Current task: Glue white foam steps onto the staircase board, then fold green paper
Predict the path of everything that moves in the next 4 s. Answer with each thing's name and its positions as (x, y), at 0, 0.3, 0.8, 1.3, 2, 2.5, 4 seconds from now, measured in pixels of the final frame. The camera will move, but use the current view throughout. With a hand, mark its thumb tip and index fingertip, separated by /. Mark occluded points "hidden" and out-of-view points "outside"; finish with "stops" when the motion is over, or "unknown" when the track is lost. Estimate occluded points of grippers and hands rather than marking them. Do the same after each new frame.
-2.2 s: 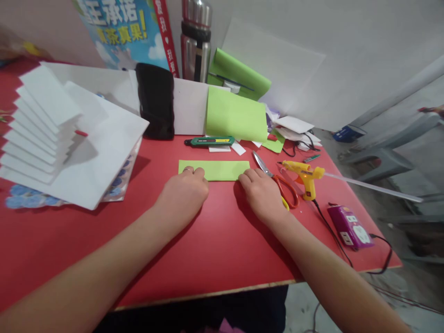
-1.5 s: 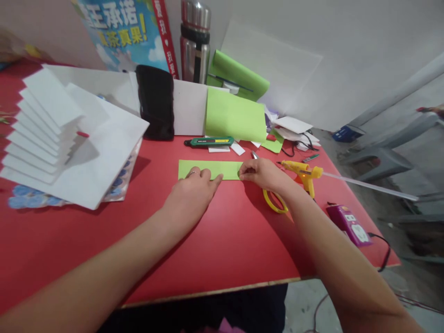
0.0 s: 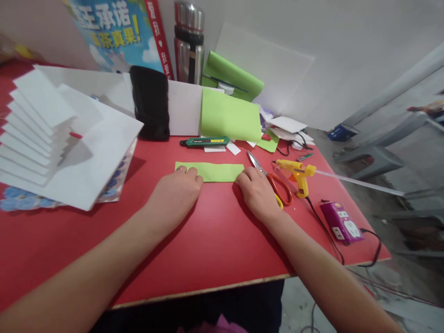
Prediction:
left hand: (184, 185)/(191, 191) (182, 183)/(189, 189) (180, 179)/(185, 185) (189, 176)/(191, 180) (185, 181)/(188, 190) (185, 178)/(186, 186) (189, 178)/(188, 188)

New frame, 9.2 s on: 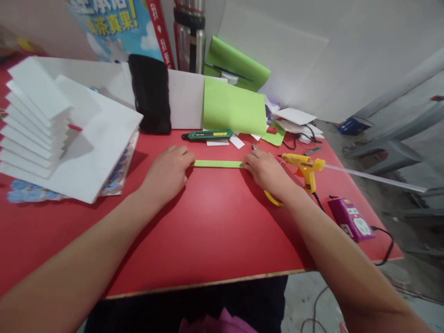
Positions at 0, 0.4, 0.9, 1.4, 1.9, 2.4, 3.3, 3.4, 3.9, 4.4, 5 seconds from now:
green paper strip: (214, 164) (214, 163) (214, 165) (214, 165) (214, 164) (215, 164) (216, 166) (215, 165) (217, 165) (211, 145) (207, 147)
left hand: (181, 166)/(190, 171) (183, 166)/(187, 174) (181, 166)/(186, 174) (182, 165)/(188, 169) (185, 161)/(191, 165) (186, 161)/(195, 164) (199, 175)/(211, 165) (199, 175)/(211, 166) (197, 168)/(206, 165) (186, 135)/(202, 142) (203, 127)/(205, 133)
right hand: (248, 163)/(244, 168) (248, 162)/(244, 166) (250, 166)/(244, 169) (250, 166)/(244, 169) (246, 164)/(243, 168) (246, 164)/(244, 165) (242, 179)/(228, 164) (241, 178)/(228, 164) (230, 169)/(226, 169) unknown

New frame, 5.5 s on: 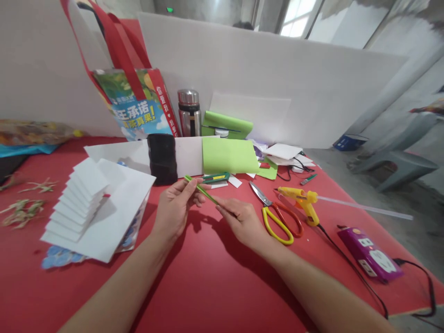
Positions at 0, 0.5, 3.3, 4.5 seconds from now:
green paper strip: (211, 198) (208, 199) (226, 179) (210, 200)
left hand: (202, 180)/(204, 182) (196, 179)/(197, 182) (210, 197)/(206, 204) (199, 186)/(196, 186)
right hand: (218, 207)/(207, 198) (217, 209)/(206, 201) (231, 190)/(222, 183) (217, 210)/(206, 203)

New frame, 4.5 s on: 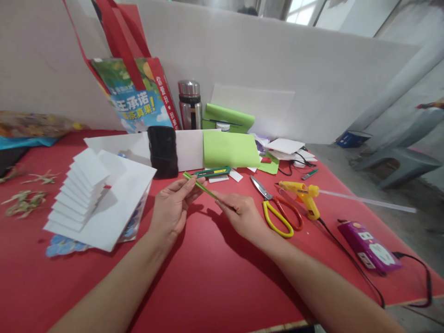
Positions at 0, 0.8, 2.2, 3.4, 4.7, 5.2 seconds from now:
green paper strip: (210, 192) (209, 193) (207, 195) (198, 190) (207, 195) (208, 193)
left hand: (200, 178)/(196, 179) (204, 181)/(203, 181) (205, 183)/(201, 185) (199, 180)/(198, 184) (212, 188)/(208, 192) (224, 197)/(220, 202)
right hand: (218, 202)/(207, 195) (217, 203)/(207, 196) (213, 208)/(219, 222) (214, 218)/(214, 223) (212, 206)/(219, 220) (214, 201)/(221, 222)

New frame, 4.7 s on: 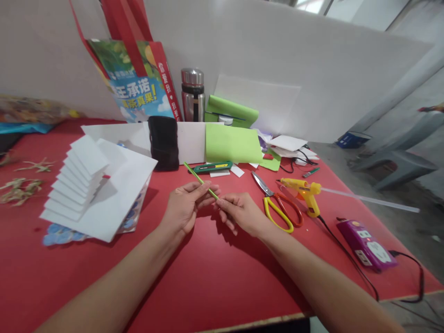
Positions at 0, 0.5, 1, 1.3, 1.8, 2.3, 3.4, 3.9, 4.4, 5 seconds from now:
green paper strip: (208, 189) (209, 187) (205, 186) (200, 182) (205, 185) (208, 188) (208, 187) (207, 187) stops
left hand: (214, 182)/(209, 186) (226, 191)/(221, 196) (216, 186)/(212, 190) (212, 184)/(209, 188) (218, 185)/(211, 192) (220, 188)/(215, 194) (220, 187)/(212, 192) (212, 184)/(210, 183) (215, 182)/(210, 187) (211, 183)/(208, 183)
right hand: (213, 200)/(219, 215) (215, 195)/(222, 216) (216, 204)/(216, 216) (212, 204)/(221, 219) (214, 201)/(217, 213) (215, 201)/(218, 212) (217, 200)/(216, 211) (219, 202)/(218, 214) (222, 210)/(217, 207) (214, 204)/(209, 218)

